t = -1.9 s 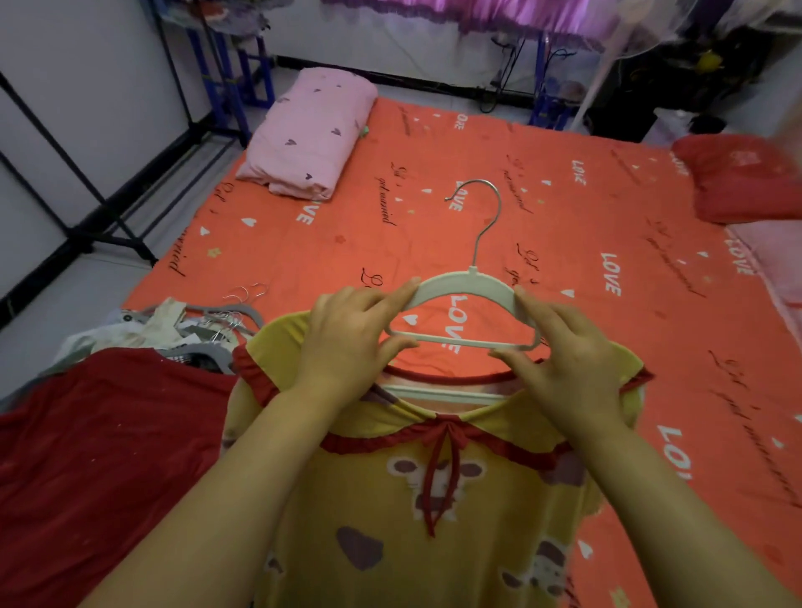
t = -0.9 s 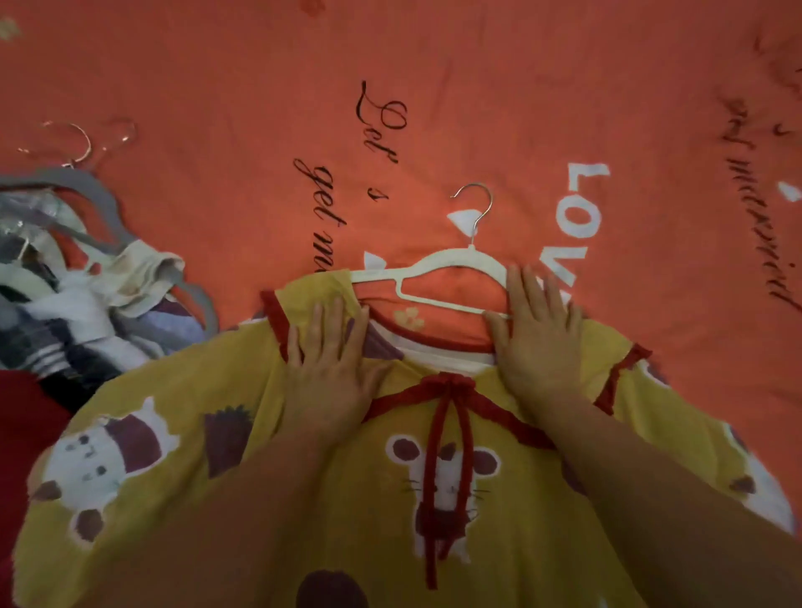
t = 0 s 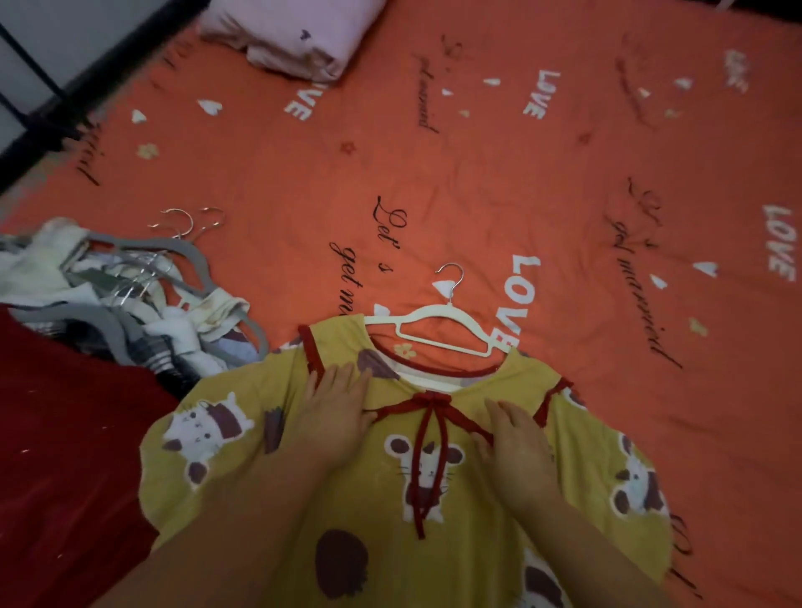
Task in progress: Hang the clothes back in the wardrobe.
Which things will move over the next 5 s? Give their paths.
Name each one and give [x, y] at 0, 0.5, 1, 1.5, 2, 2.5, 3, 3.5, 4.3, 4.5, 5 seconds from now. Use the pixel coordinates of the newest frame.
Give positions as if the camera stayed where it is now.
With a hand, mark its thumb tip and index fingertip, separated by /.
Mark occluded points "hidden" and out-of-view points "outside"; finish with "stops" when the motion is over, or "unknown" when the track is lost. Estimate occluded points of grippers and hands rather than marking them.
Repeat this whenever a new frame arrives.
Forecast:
red top on hanger: [63, 464] [63, 464] [63, 464] [63, 464] [63, 464] [90, 500] outside outside hidden hidden hidden
left hand: [375, 401]/[367, 357] outside/[142, 505] outside outside outside outside outside unknown
right hand: [475, 427]/[487, 392] [349, 603]/[355, 512] outside/[90, 569] outside [80, 369]/[110, 348] [80, 326]/[95, 315] outside unknown

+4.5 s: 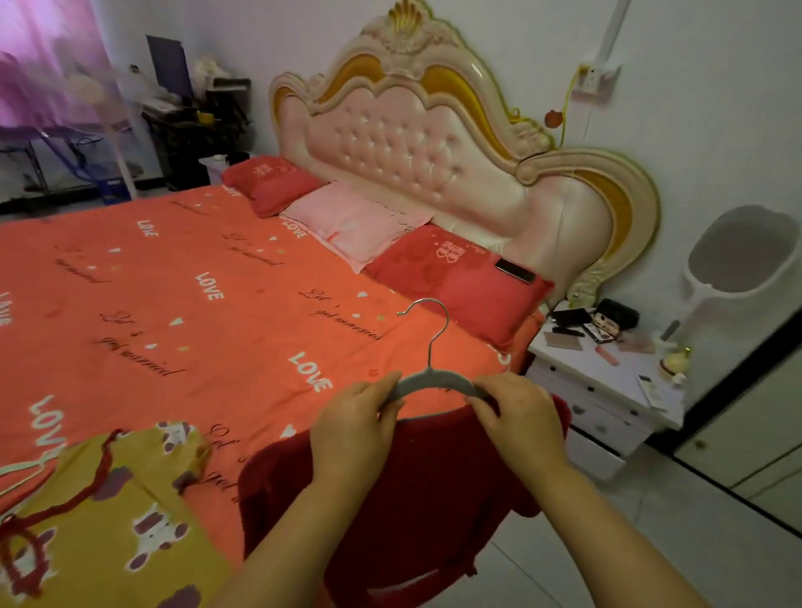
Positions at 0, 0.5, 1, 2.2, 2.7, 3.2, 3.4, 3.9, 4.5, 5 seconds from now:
red top on hanger: [420, 501] [442, 326] [409, 295] [381, 345] stops
left hand: [399, 399]/[397, 367] [423, 280]/[419, 262] [376, 261]/[368, 250] [331, 320]/[313, 315] [217, 505]/[179, 509] outside outside unknown
right hand: [469, 399]/[471, 388] [468, 278]/[466, 267] [407, 261]/[402, 253] [352, 316]/[340, 312] [265, 426]/[240, 422] outside outside outside outside outside

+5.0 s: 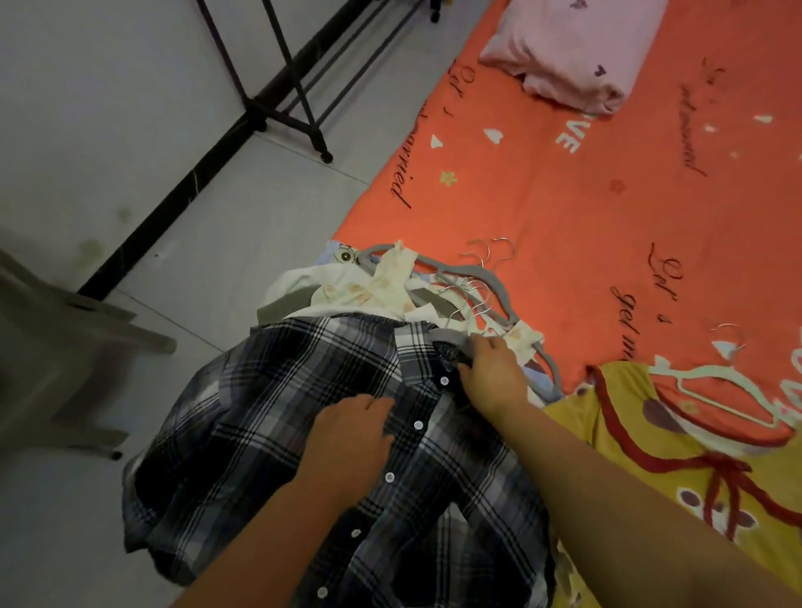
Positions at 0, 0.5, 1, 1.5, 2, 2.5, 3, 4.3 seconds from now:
black plaid shirt on hanger: [382, 476] [390, 478] [344, 574] outside hidden hidden hidden outside
left hand: [396, 419]/[396, 380] [418, 373]/[411, 331] [351, 529]/[361, 507] unknown
right hand: [460, 361]/[473, 335] [459, 363]/[459, 358] [403, 571]/[403, 529] unknown

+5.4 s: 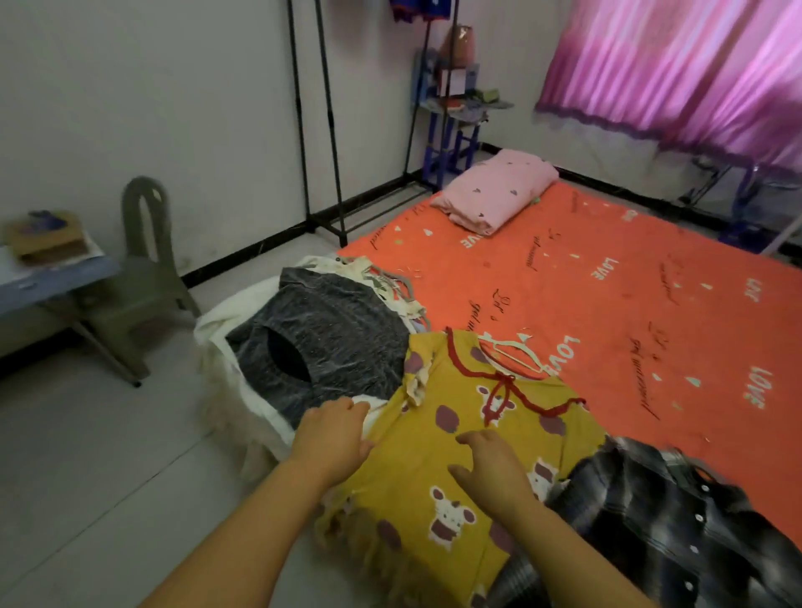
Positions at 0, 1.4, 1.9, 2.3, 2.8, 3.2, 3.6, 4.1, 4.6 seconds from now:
dark gray knit top on hanger: [326, 345] [326, 345] [326, 345] [339, 336] [332, 283] [313, 229] [303, 257] [301, 551] outside
left hand: [379, 432]/[371, 397] [325, 269]/[336, 261] [349, 281]/[357, 270] [356, 279]/[363, 271] [346, 240]/[348, 240] [325, 194]/[331, 193] [348, 213]/[367, 196] [382, 516]/[422, 519] outside
right hand: [444, 458]/[455, 429] [353, 285]/[367, 285] [380, 286]/[382, 290] [383, 292]/[382, 297] [381, 242]/[379, 247] [370, 197]/[365, 200] [364, 226]/[356, 224] outside outside

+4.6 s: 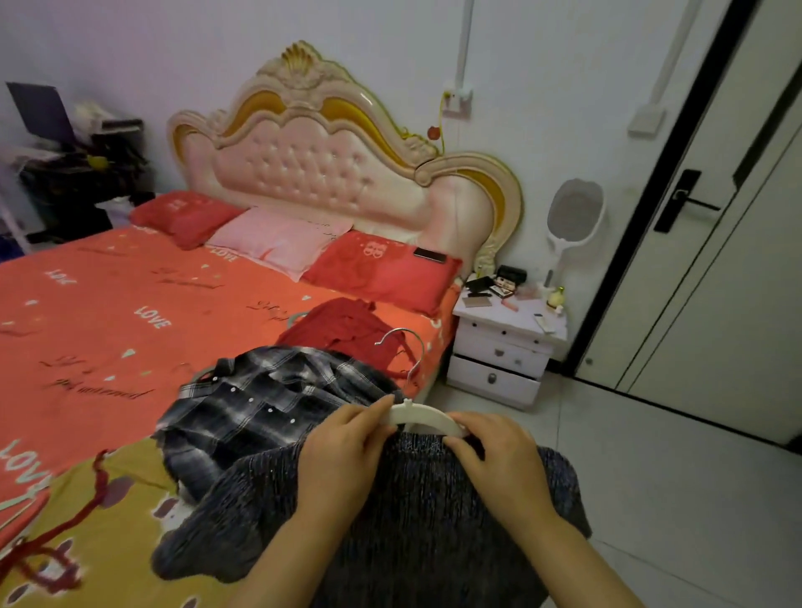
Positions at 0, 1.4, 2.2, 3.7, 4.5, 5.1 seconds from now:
dark gray knit top on hanger: [407, 533] [403, 280] [344, 301] [339, 329] stops
left hand: [389, 430]/[392, 397] [384, 246]/[377, 237] [309, 274]/[301, 271] [312, 407]/[281, 421] outside outside
right hand: [442, 435]/[440, 416] [401, 245]/[396, 237] [324, 273]/[318, 270] [314, 369]/[289, 371] outside outside

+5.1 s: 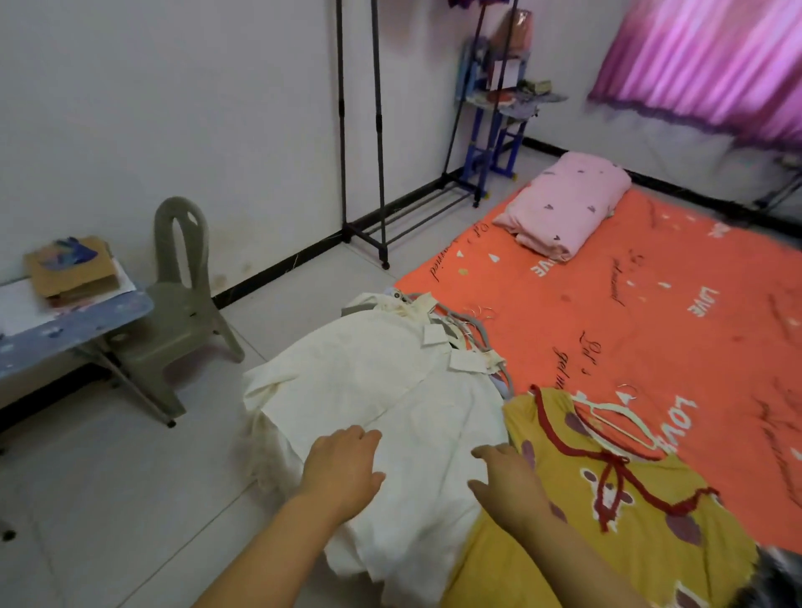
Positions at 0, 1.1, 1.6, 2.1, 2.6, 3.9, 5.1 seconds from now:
white collared shirt on hanger: [388, 432] [388, 432] [404, 425] [402, 385] [385, 444] hidden outside
left hand: [389, 461]/[380, 423] [427, 331]/[429, 319] [426, 333]/[432, 321] [431, 325]/[445, 308] [426, 379]/[454, 365] unknown
right hand: [467, 475]/[470, 445] [451, 341]/[451, 334] [464, 339]/[465, 340] [445, 326]/[445, 315] [444, 384]/[451, 379] unknown

